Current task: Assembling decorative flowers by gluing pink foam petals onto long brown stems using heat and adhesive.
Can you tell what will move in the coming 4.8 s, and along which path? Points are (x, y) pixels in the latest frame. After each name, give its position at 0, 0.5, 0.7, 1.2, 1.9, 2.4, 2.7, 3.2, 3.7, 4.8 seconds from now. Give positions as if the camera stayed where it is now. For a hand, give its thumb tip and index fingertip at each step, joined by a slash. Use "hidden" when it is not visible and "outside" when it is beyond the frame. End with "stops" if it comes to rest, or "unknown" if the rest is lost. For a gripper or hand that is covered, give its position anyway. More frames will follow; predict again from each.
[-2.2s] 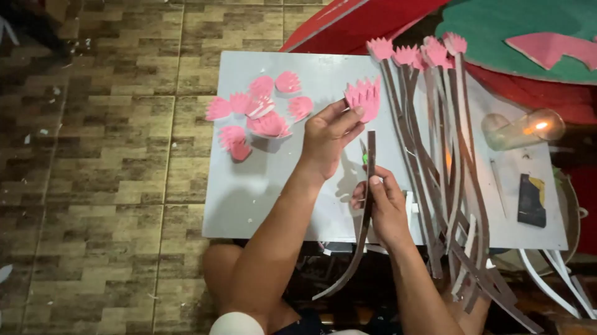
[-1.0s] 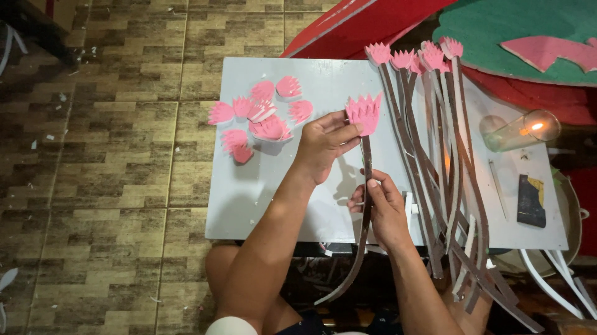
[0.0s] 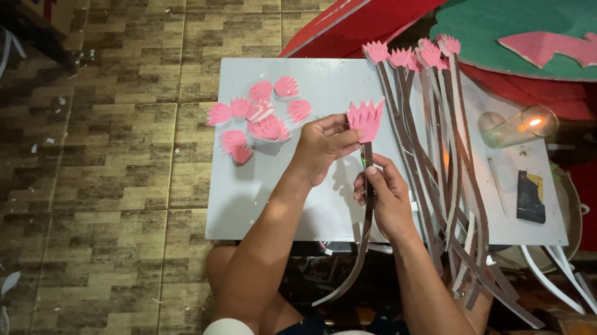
pink foam flower head: (365, 121) (365, 122) (366, 124) (352, 111) (354, 164) (363, 174) (375, 183) (397, 205) (396, 207) hidden
long brown and white foam stem: (367, 231) (367, 231) (367, 231) (360, 228) (335, 197) stops
black and yellow folded sandpaper: (531, 196) (531, 196) (531, 196) (531, 196) (531, 196) (529, 192) (553, 206) (499, 207) (462, 198) (372, 204)
left hand: (363, 136)/(360, 120) (364, 137)/(360, 122) (362, 139)/(359, 122) (352, 128)/(344, 114) (348, 172)/(349, 168) (359, 187)/(355, 176) (369, 196)/(365, 179) (387, 218)/(383, 195) (388, 220)/(385, 194) (371, 209)/(365, 196)
right hand: (372, 170)/(365, 155) (371, 171)/(364, 157) (372, 172)/(364, 158) (366, 156)/(360, 146) (450, 182)/(448, 188) (516, 195)/(543, 200) (542, 207)/(573, 199) (486, 211)/(495, 187) (453, 197)/(452, 182) (393, 215)/(367, 187)

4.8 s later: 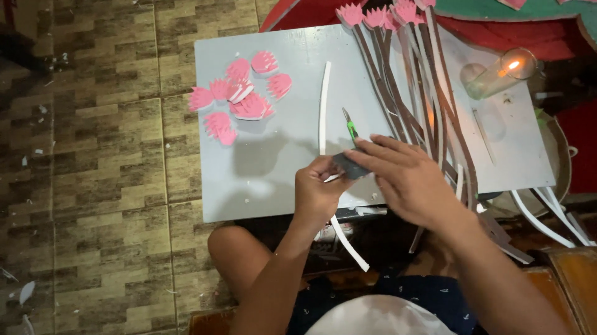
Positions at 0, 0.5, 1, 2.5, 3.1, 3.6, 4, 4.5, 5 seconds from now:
pink foam flower head: hidden (345, 144) (363, 119) (327, 107) (329, 135) (334, 129) (351, 139) (337, 129) (350, 129)
black and yellow folded sandpaper: (354, 164) (398, 122) (407, 106) (355, 237) (363, 240) (375, 253) (398, 266) (387, 134) (366, 135)
left hand: (358, 173)/(351, 161) (348, 148)/(342, 131) (366, 122)/(363, 106) (327, 108)/(327, 101) (330, 132)/(328, 129) (335, 126)/(332, 121) (352, 142)/(350, 130) (337, 128)/(336, 126) (358, 122)/(354, 116)
right hand: (378, 175)/(349, 151) (398, 130)/(391, 112) (401, 126)/(412, 122) (362, 247)/(358, 241) (364, 247)/(363, 242) (381, 262)/(375, 253) (412, 276)/(406, 271) (384, 133)/(385, 131) (369, 156)/(369, 124)

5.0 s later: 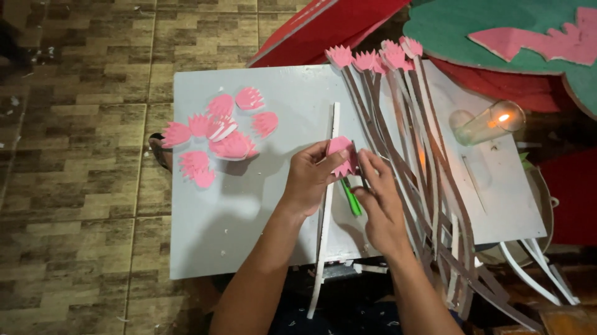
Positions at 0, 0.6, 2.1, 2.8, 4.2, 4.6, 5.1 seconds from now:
pink foam flower head: (341, 156) (338, 162) (345, 170) (355, 181) (357, 202) (349, 193) (342, 176)
black and yellow folded sandpaper: (359, 165) (367, 177) (365, 185) (364, 166) (353, 180) (393, 182) (397, 196)
left hand: (351, 151)/(347, 143) (343, 160)/(341, 154) (353, 169)/(348, 160) (363, 185)/(359, 179) (366, 201)/(364, 186) (356, 197)/(357, 188) (355, 188)/(351, 164)
right hand: (360, 188)/(362, 153) (376, 198)/(368, 159) (372, 214)/(373, 175) (371, 194)/(368, 147) (388, 202)/(357, 177) (421, 204)/(394, 176) (411, 221)/(400, 183)

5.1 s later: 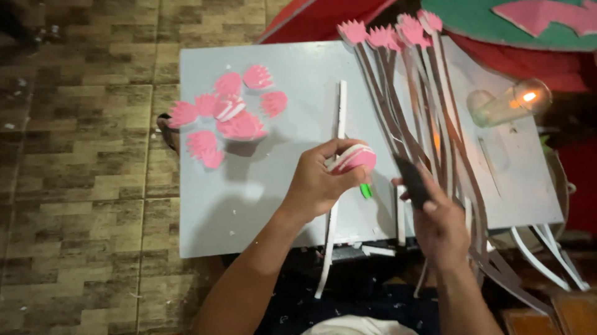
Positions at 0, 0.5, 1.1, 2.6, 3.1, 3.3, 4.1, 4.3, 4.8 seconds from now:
pink foam flower head: (355, 160) (369, 164) (362, 160) (360, 172) (363, 170) (359, 164) (359, 142) (354, 137) (366, 149)
black and yellow folded sandpaper: (412, 181) (400, 172) (403, 171) (383, 180) (396, 188) (382, 191) (371, 183) (391, 185) (390, 170)
left hand: (369, 173)/(365, 148) (379, 177)/(370, 164) (370, 175)/(363, 164) (373, 178)/(367, 181) (375, 178)/(370, 177) (372, 170)/(366, 173) (369, 142)/(357, 154) (363, 136)/(351, 147) (372, 140)/(361, 145)
right hand: (426, 207)/(416, 168) (411, 205)/(400, 161) (409, 190)/(407, 158) (385, 205)/(385, 168) (404, 213)/(391, 180) (387, 217)/(387, 178) (375, 207)/(372, 175) (395, 203)/(396, 177) (396, 184)/(398, 151)

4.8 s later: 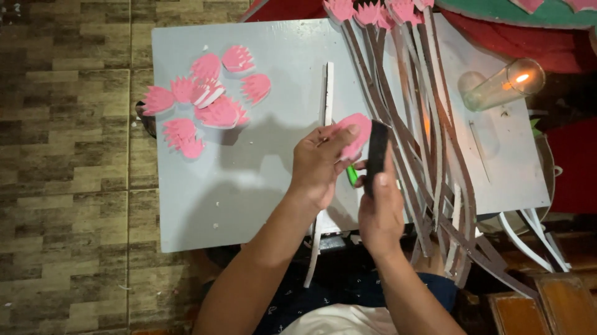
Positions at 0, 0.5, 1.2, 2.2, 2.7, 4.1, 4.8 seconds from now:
black and yellow folded sandpaper: (376, 157) (378, 161) (367, 161) (381, 147) (377, 120) (403, 158) (374, 178)
left hand: (357, 125)/(346, 131) (360, 130)/(343, 130) (356, 129)/(339, 124) (343, 132)/(343, 134) (347, 137)/(341, 138) (350, 161)/(331, 134) (348, 147)/(332, 128)
right hand: (382, 173)/(384, 137) (384, 178)/(381, 147) (366, 183)/(372, 146) (391, 150)/(381, 135) (379, 124)/(378, 117) (388, 156)/(390, 150) (373, 187)/(371, 156)

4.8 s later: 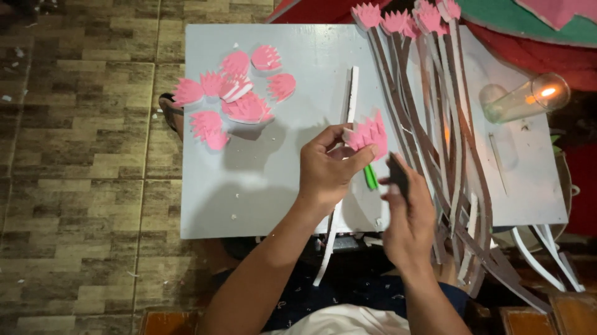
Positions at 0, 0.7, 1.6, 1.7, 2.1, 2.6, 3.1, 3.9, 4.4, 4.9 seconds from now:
pink foam flower head: (368, 138) (373, 144) (376, 148) (375, 147) (355, 132) (356, 134) (358, 136) (324, 128) (318, 104) (334, 7)
long brown and white foam stem: (342, 177) (342, 177) (342, 177) (342, 177) (342, 177) (342, 177) (342, 177) (342, 177) (342, 177) (378, 164)
black and yellow folded sandpaper: (398, 179) (430, 164) (374, 199) (376, 197) (393, 204) (401, 188) (484, 189) (557, 192) (525, 179) (525, 179)
left hand: (373, 147)/(358, 128) (371, 158)/(366, 142) (372, 163)/(353, 137) (372, 161)/(354, 136) (353, 134)/(339, 129) (352, 130)/(341, 138) (343, 126)/(351, 135) (325, 134)/(324, 133) (318, 110)/(312, 107) (339, 20)/(331, 22)
right hand: (396, 187)/(396, 157) (435, 167)/(414, 145) (389, 196)/(378, 175) (392, 193)/(382, 173) (405, 191)/(390, 186) (397, 175)/(409, 191) (488, 166)/(489, 173) (556, 180)/(572, 165) (420, 165)/(423, 156) (383, 120)/(384, 117)

